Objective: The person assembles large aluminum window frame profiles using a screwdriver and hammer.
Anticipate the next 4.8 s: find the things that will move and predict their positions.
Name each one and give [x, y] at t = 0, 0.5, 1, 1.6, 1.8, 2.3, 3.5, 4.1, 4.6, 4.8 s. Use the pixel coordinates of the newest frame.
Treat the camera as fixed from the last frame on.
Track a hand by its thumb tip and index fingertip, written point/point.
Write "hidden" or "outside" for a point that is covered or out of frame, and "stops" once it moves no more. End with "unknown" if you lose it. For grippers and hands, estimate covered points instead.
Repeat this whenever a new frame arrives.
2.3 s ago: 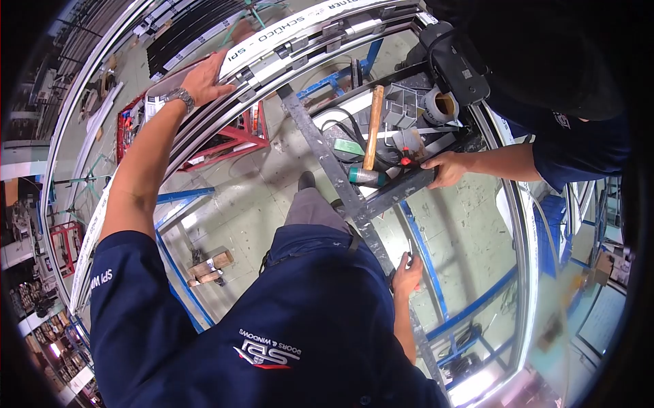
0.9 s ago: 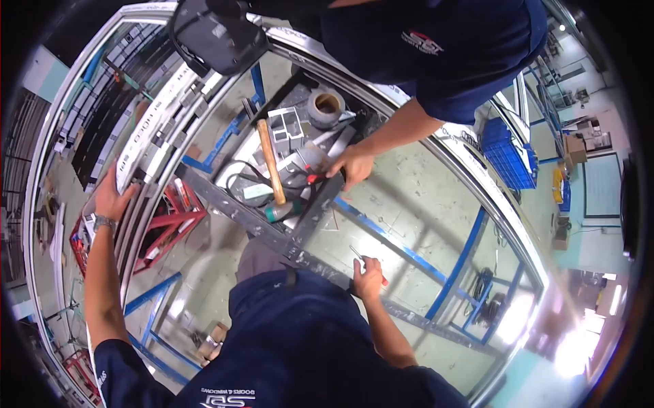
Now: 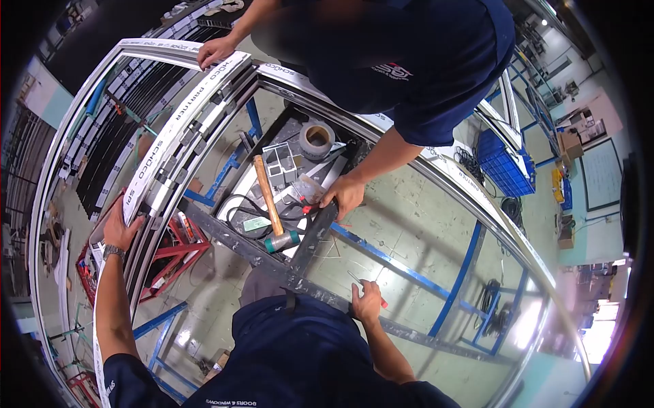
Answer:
red T-handle hex key: [371, 293] [369, 291] [366, 291] [366, 291] [367, 291] [368, 291] [262, 220] [198, 245] [167, 262] [165, 259]
left hand: [140, 219]/[122, 194] [139, 220]/[121, 198] [139, 220]/[120, 198] [138, 220]/[120, 199] [138, 221]/[120, 199] [138, 220]/[120, 196] [139, 217]/[122, 198] [156, 276]/[140, 270] [191, 377]/[188, 373] [184, 378]/[181, 373]
right hand: [355, 286]/[362, 282] [354, 287]/[361, 284] [353, 287]/[360, 284] [353, 287]/[359, 284] [354, 286]/[359, 283] [354, 286]/[360, 284] [259, 239]/[262, 229] [196, 253]/[201, 248] [150, 250]/[150, 250] [148, 248]/[149, 247]

